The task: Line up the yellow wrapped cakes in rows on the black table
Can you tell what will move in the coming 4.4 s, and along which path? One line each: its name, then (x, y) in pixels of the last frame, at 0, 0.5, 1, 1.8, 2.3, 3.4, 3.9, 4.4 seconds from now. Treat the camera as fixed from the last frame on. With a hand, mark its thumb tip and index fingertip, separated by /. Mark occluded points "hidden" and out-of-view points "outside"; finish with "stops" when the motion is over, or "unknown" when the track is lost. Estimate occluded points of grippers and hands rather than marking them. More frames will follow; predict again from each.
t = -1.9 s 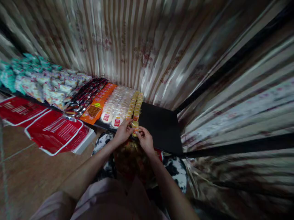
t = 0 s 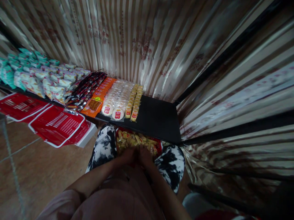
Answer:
yellow wrapped cake: hidden (135, 143) (137, 133) (129, 119) stops
left hand: (136, 154)/(138, 153) (132, 142)/(132, 143) (136, 139)/(132, 135) (126, 127)/(127, 119) (126, 126)/(128, 117) (126, 127)/(128, 121) (131, 142)/(133, 138) (134, 138)/(137, 140)
right hand: (141, 151)/(138, 148) (140, 150)/(136, 138) (141, 135)/(145, 129) (129, 118)/(131, 113) (134, 120)/(132, 114) (138, 123)/(135, 118) (136, 141)/(133, 137) (138, 143)/(135, 138)

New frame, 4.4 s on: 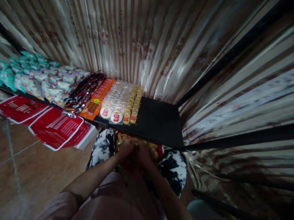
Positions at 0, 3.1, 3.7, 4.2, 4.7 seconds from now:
left hand: (133, 142)/(136, 144) (152, 130)/(154, 125) (135, 141)/(137, 142) unknown
right hand: (137, 147)/(135, 142) (151, 121)/(148, 119) (142, 144)/(139, 141) (141, 146)/(140, 141) (144, 150)/(144, 143)

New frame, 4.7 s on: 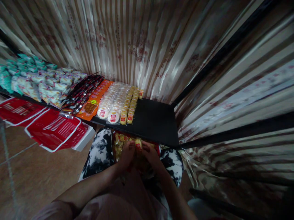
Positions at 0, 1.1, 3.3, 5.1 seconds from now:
yellow wrapped cake: (138, 144) (151, 119) (141, 97) (141, 97)
left hand: (134, 148)/(136, 143) (143, 129)/(142, 125) (145, 110)/(144, 108) unknown
right hand: (140, 149)/(140, 142) (152, 118)/(152, 117) (145, 108)/(143, 104) (137, 145)/(133, 139)

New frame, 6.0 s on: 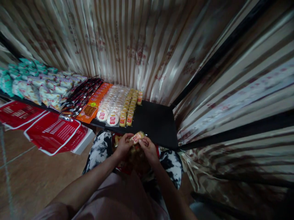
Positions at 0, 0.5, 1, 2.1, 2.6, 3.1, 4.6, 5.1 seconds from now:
yellow wrapped cake: (137, 137) (145, 120) (143, 104) (141, 100) stops
yellow wrapped cake: hidden hidden hidden hidden hidden hidden (138, 135) (146, 117)
left hand: (134, 141)/(134, 136) (144, 131)/(145, 125) (144, 110)/(142, 107) unknown
right hand: (140, 140)/(140, 136) (146, 121)/(147, 119) (143, 106)/(143, 103) (141, 103)/(143, 101) (144, 108)/(145, 105) (142, 139)/(139, 136) (138, 140)/(138, 136) (146, 120)/(148, 119)

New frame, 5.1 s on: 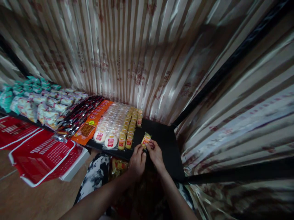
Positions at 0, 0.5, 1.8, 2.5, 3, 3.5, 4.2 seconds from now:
yellow wrapped cake: (146, 141) (140, 126) (139, 126) (138, 123) stops
yellow wrapped cake: hidden hidden hidden hidden hidden (129, 173) (138, 162)
right hand: (146, 143)/(148, 141) (141, 128)/(142, 126) (141, 129)/(141, 125) (133, 175)/(130, 168) (129, 182)/(127, 177) (135, 179)/(132, 174) (148, 160)/(144, 160)

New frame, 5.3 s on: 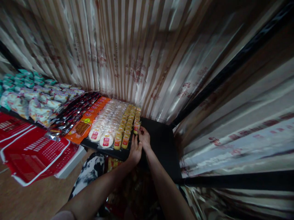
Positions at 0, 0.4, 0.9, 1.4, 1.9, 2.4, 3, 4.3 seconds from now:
left hand: (140, 142)/(137, 135) (139, 136)/(136, 131) (139, 137)/(136, 131) (135, 164)/(139, 159) (123, 184)/(128, 182) (122, 181)/(127, 181) (125, 182)/(126, 185) (137, 145)/(136, 138)
right hand: (138, 129)/(139, 127) (137, 129)/(138, 126) (137, 129)/(139, 127) (140, 155)/(137, 151) (136, 176)/(134, 174) (136, 177)/(133, 173) (129, 185)/(130, 184) (137, 136)/(138, 133)

